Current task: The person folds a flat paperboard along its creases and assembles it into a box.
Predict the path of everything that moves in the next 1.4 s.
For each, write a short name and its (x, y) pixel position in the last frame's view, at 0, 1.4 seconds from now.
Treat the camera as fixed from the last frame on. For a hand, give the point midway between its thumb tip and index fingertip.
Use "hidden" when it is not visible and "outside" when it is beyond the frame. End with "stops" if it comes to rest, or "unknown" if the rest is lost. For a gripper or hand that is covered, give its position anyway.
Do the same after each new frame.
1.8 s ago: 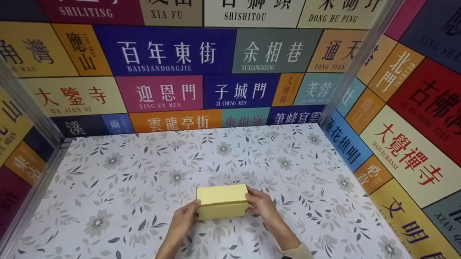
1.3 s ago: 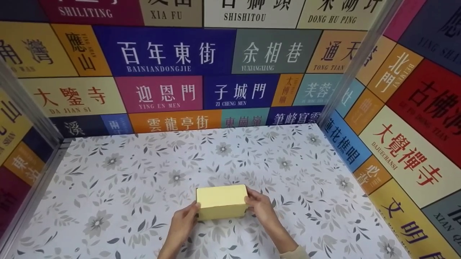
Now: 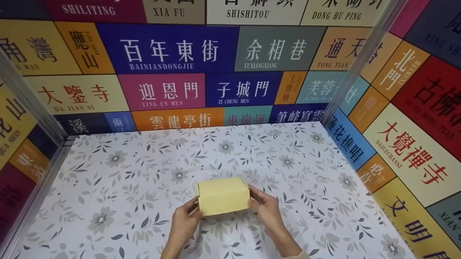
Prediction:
right hand: (253, 187) (248, 197)

